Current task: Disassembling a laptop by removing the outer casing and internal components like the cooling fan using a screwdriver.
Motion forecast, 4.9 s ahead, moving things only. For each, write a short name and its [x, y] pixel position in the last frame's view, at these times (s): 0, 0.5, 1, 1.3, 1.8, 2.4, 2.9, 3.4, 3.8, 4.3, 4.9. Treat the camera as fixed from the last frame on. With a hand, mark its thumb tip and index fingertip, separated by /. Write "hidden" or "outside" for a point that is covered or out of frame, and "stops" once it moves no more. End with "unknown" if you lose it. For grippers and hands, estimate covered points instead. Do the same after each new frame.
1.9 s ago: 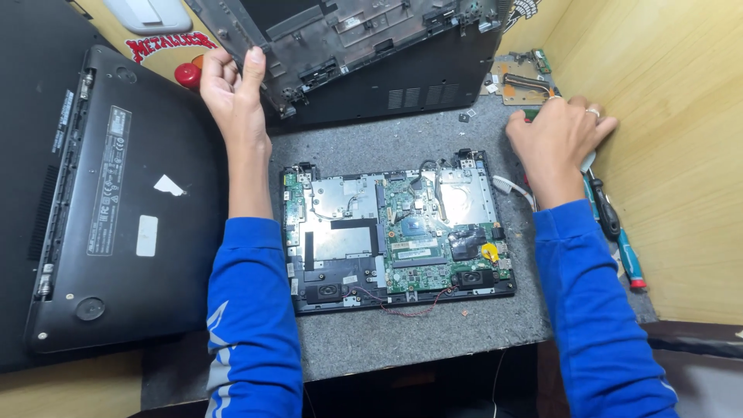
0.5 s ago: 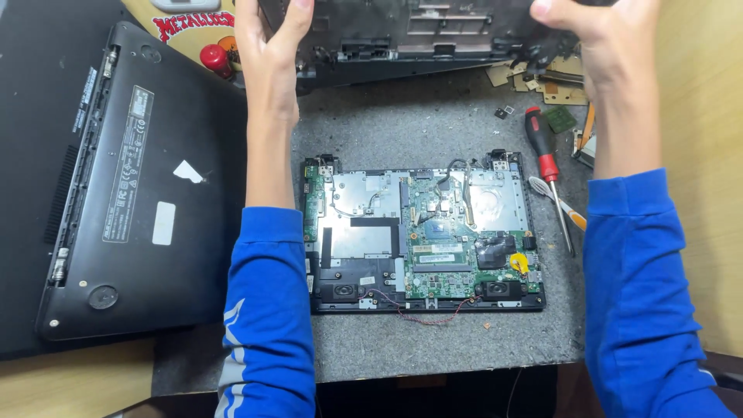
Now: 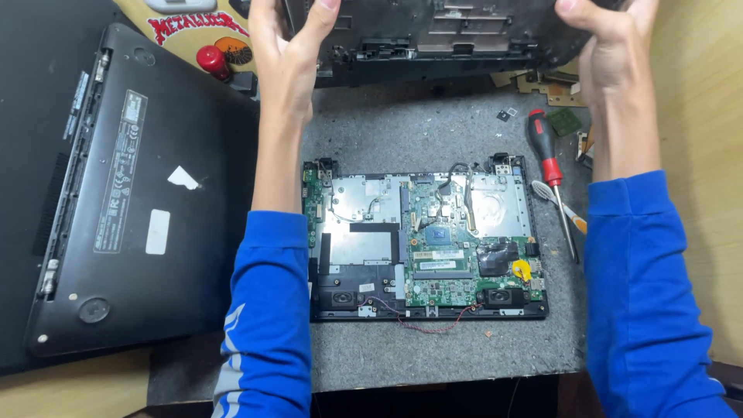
detached laptop bottom cover: [447, 23] [458, 21] [472, 23] [472, 37] [450, 60] [461, 49] stops
closed black laptop with white stickers: [145, 197] [145, 197] [145, 197] [145, 197] [145, 197] [145, 197] [172, 197] [294, 166] [276, 158] [172, 182] [162, 181]
left hand: [328, 0]/outside outside [354, 30]/outside [365, 63]/[321, 7] [345, 66]/[319, 33] [310, 155]/[289, 123] [209, 315]/[173, 322] [296, 294]/[284, 271] [282, 294]/[246, 276] [172, 291]/[117, 283] [209, 327]/[172, 338]

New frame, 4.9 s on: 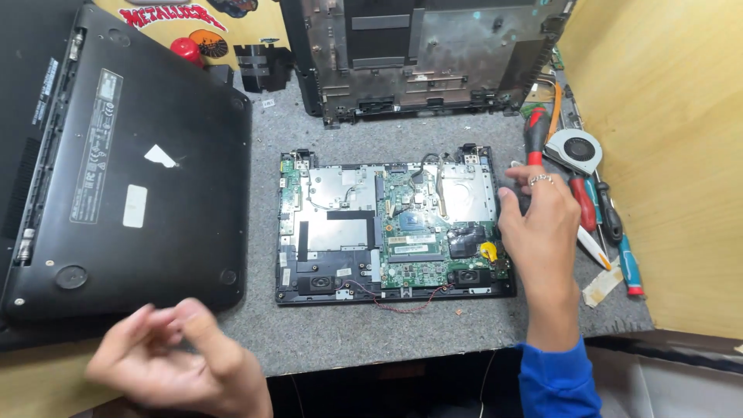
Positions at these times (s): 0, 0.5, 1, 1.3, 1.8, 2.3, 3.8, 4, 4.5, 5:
screwdriver with black and red handle: [535, 153] [542, 153] [525, 136] stops
white and orange toothbrush: [589, 244] [589, 244] [589, 244] [589, 244] [569, 212] [560, 268] [542, 276] stops
silver laptop cooling fan: [576, 150] [576, 150] [576, 150] [576, 150] [576, 150] [576, 150] [478, 162] [478, 169] [458, 187] [451, 185]
left hand: [185, 304]/[149, 314] [369, 162]/[366, 145] [365, 182]/[360, 168] [363, 179]/[352, 175] [358, 175]/[353, 176] [393, 208]/[388, 189] [389, 202]/[392, 184] [389, 204]/[390, 194] [389, 199]/[389, 199] [389, 197]/[390, 197]
right hand: [505, 192]/[508, 175] [534, 171]/[539, 164] [513, 162]/[515, 156] [542, 197]/[563, 182] [558, 207]/[573, 212] [549, 272]/[566, 269] [492, 161]/[488, 147] [490, 177]/[498, 149] [486, 185]/[462, 187] [462, 213]/[453, 165]

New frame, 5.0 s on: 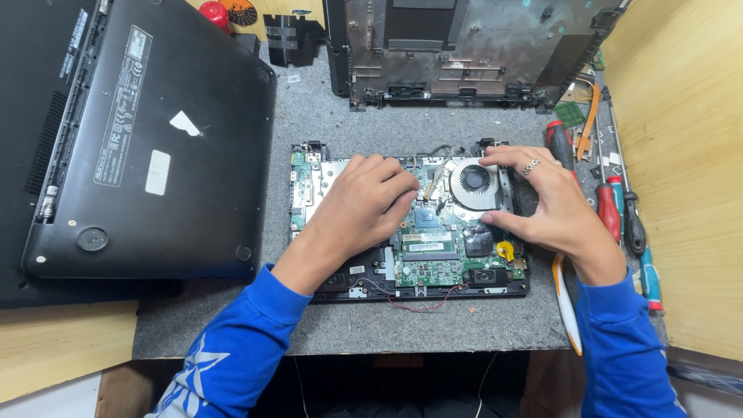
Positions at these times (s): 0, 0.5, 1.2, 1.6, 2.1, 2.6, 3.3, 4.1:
left hand: [412, 191]/[413, 191] [438, 223]/[451, 206] [434, 206]/[437, 197] [436, 209]/[448, 193] [443, 214]/[444, 210] [439, 207]/[443, 209] [443, 203]/[444, 206] [446, 210]/[448, 211]

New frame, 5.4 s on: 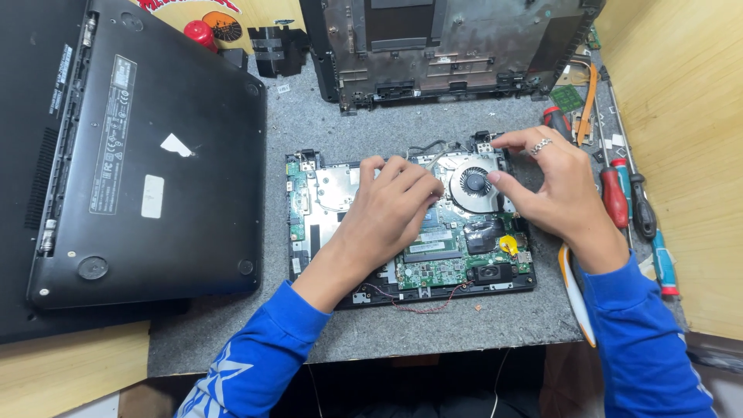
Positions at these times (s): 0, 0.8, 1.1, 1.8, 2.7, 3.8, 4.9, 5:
left hand: [434, 196]/[435, 201] [438, 180]/[442, 191] [437, 185]/[437, 196] [446, 186]/[445, 188] [449, 192]/[441, 196] [441, 195]/[445, 197] [418, 179]/[431, 188] [418, 179]/[430, 188]
right hand: [493, 176]/[493, 147] [475, 193]/[476, 156] [476, 192]/[476, 155] [476, 193]/[477, 156] [477, 194]/[477, 157] [482, 189]/[481, 152] [585, 135]/[589, 131] [582, 133]/[585, 137]

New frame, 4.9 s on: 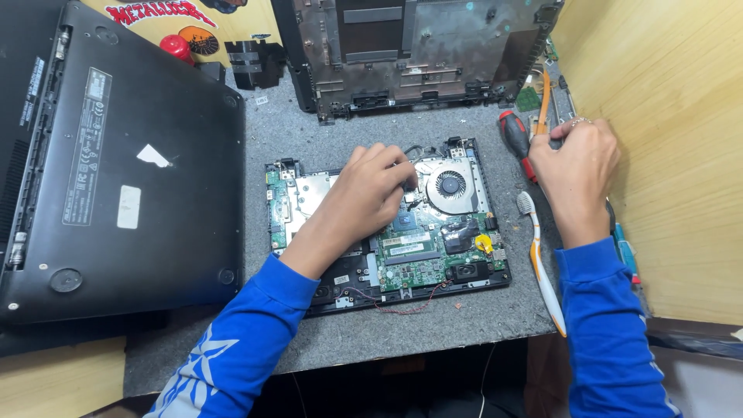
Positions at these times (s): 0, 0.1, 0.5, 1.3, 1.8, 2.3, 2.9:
copper heat pipe with heatsink: [544, 100] [544, 100] [552, 94] [419, 152] [337, 115] [435, 192] [445, 219]
left hand: [394, 183]/[407, 191] [394, 184]/[406, 191] [394, 179]/[407, 189] [427, 158]/[433, 142] [351, 116]/[361, 125] [436, 200]/[444, 188] [416, 179]/[424, 178]
right hand: [548, 139]/[551, 136] [545, 137]/[548, 141] [541, 131]/[557, 129] [487, 158]/[480, 172] [528, 142]/[543, 136] [511, 156]/[511, 147] [494, 180]/[494, 183]

